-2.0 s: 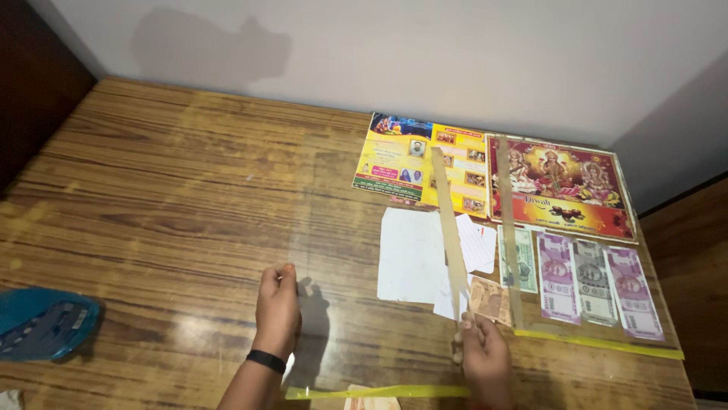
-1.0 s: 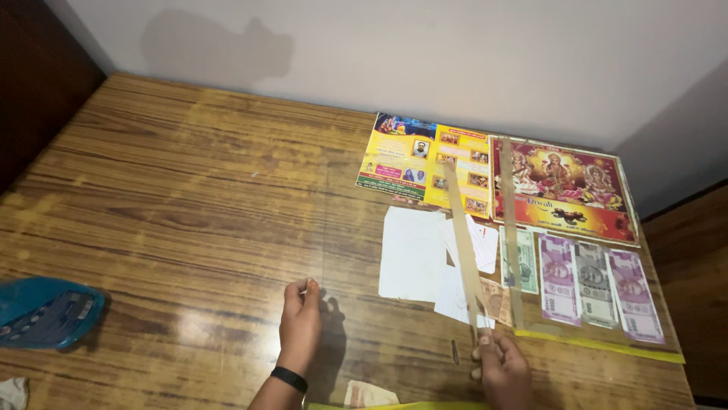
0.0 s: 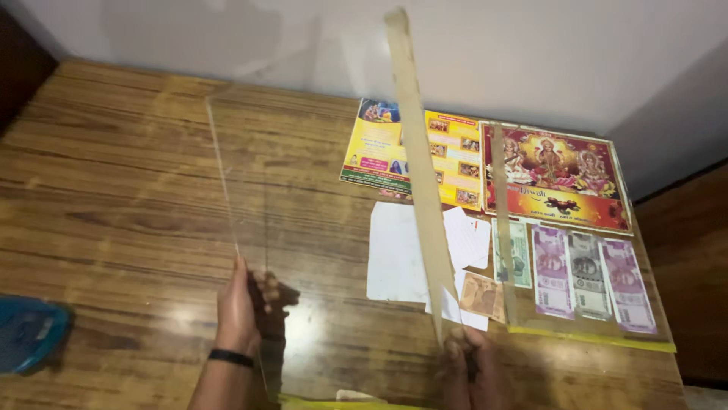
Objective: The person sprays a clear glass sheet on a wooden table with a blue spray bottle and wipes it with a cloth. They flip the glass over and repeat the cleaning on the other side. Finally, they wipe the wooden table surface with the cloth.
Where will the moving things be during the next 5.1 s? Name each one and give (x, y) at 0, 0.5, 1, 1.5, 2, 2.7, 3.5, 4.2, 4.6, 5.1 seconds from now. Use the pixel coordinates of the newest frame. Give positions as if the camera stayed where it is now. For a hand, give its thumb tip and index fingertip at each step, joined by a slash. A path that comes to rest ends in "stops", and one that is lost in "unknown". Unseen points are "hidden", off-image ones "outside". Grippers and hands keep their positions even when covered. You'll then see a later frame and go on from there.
clear glass sheet with taped edges: (336, 222) (305, 248) (296, 291) (300, 296) (297, 296) (294, 299) (244, 274) stops
left hand: (236, 260)/(259, 279) (206, 271)/(228, 294) (196, 304)/(201, 312) (199, 312)/(203, 316) (200, 321)/(202, 318) (213, 330)/(200, 325) (442, 246)/(451, 217) (455, 244)/(453, 207) (457, 244)/(454, 206) (467, 244)/(464, 207)
right hand: (451, 348)/(455, 330) (433, 321)/(423, 303) (400, 323)/(400, 307) (396, 327)/(397, 314) (389, 332)/(397, 316) (378, 330)/(390, 312) (492, 228)/(497, 220) (482, 215)/(488, 213) (483, 210)/(495, 211) (482, 203)/(489, 205)

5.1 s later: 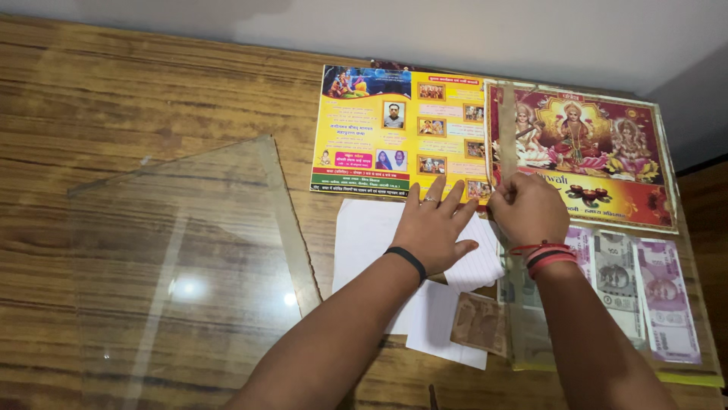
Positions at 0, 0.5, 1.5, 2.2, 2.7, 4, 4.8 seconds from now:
clear glass sheet with taped edges: (199, 279) (199, 279) (199, 279) (199, 279) (199, 279) (301, 287) (427, 206)
yellow printed pamphlet: (404, 134) (409, 140) (412, 138) (415, 135) (428, 131) stops
left hand: (476, 246)/(473, 198) (434, 202)/(420, 158) (425, 197)/(423, 158) (420, 195)/(420, 155) (228, 349)/(194, 307) (203, 359)/(215, 341) (331, 233)/(335, 230)
right hand: (496, 191)/(505, 193) (494, 201)/(503, 187) (497, 205)/(504, 187) (500, 207)/(507, 187) (401, 405)/(404, 384) (438, 351)/(435, 362) (521, 283)/(516, 288)

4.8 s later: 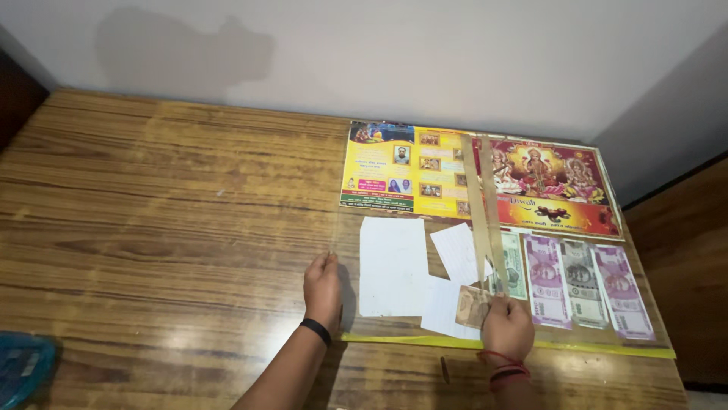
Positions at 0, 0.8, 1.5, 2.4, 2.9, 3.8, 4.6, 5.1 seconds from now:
left hand: (332, 256)/(336, 255) (338, 249)/(335, 247) (357, 248)/(335, 246) (365, 251)/(330, 249) (364, 250)/(332, 244) (347, 305)/(322, 273) outside outside
right hand: (499, 296)/(497, 303) (502, 299)/(506, 294) (491, 304)/(495, 302) (471, 280)/(488, 294) (495, 284)/(496, 288) (474, 315)/(507, 291) outside/(342, 402) outside

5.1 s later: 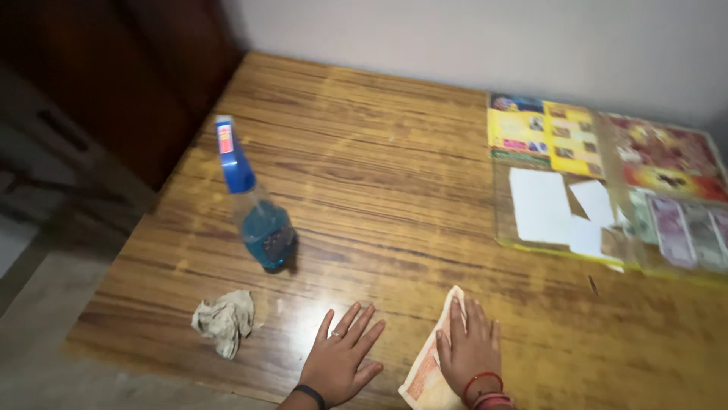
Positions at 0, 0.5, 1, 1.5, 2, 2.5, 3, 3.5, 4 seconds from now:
blue spray bottle: (255, 207) (255, 207) (284, 209) (350, 282) (386, 308) (482, 391) outside outside outside
crumpled off-white rag: (225, 320) (225, 320) (216, 290) (208, 279) (208, 275) (168, 251) (267, 317) (218, 324) (72, 318)
orange patterned cloth: (438, 362) (411, 333) stops
left hand: (381, 366)/(381, 321) (290, 347)/(263, 313) (213, 309)/(209, 301) (183, 272)/(185, 267) (186, 262)/(186, 258) (127, 258)/(126, 252) (227, 322)/(224, 315) (166, 339)/(162, 331) (8, 333)/(5, 325)
right hand: (441, 333)/(455, 298) (388, 296)/(401, 256) (245, 217)/(268, 186) (341, 259)/(347, 230) (382, 268)/(389, 256) (450, 398)/(464, 367) outside outside (278, 401)/(302, 365)

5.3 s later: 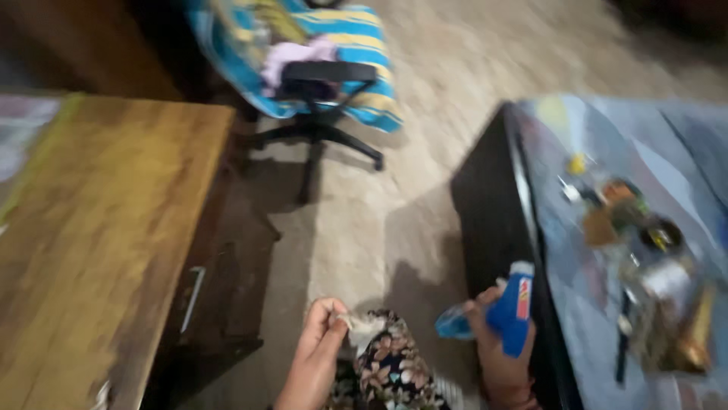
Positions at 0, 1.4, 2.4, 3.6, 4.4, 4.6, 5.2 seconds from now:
blue spray bottle: (489, 317) outside outside hidden hidden hidden hidden
crumpled off-white rag: (362, 329) (467, 326) (385, 301) outside outside outside (14, 141)
left hand: (344, 318)/(346, 315) (469, 312)/(470, 303) (376, 279)/(374, 276) outside outside outside outside
right hand: (470, 305)/(487, 293) outside (466, 350)/(477, 339) outside outside outside (12, 180)/(11, 141)

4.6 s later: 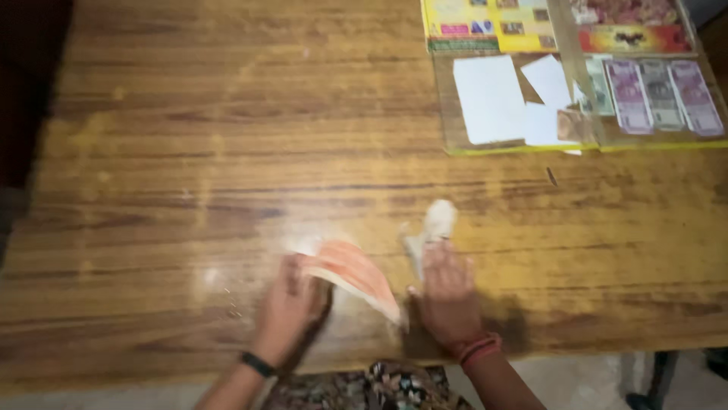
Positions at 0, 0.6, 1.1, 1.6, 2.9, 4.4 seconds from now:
crumpled off-white rag: (432, 233) (600, 209) (605, 181) (699, 283) (475, 309) (199, 297)
orange patterned cloth: (350, 273) (372, 215) (538, 99) (538, 99) (538, 99) hidden
left hand: (313, 280)/(308, 267) (382, 219)/(380, 191) (517, 178)/(509, 155) (445, 272)/(426, 246) (189, 348)/(168, 325) (61, 353)/(68, 315)
right hand: (415, 291)/(432, 253) (555, 226)/(597, 203) (612, 201)/(623, 172) (686, 296)/(718, 285) (437, 334)/(468, 301) (213, 311)/(219, 302)

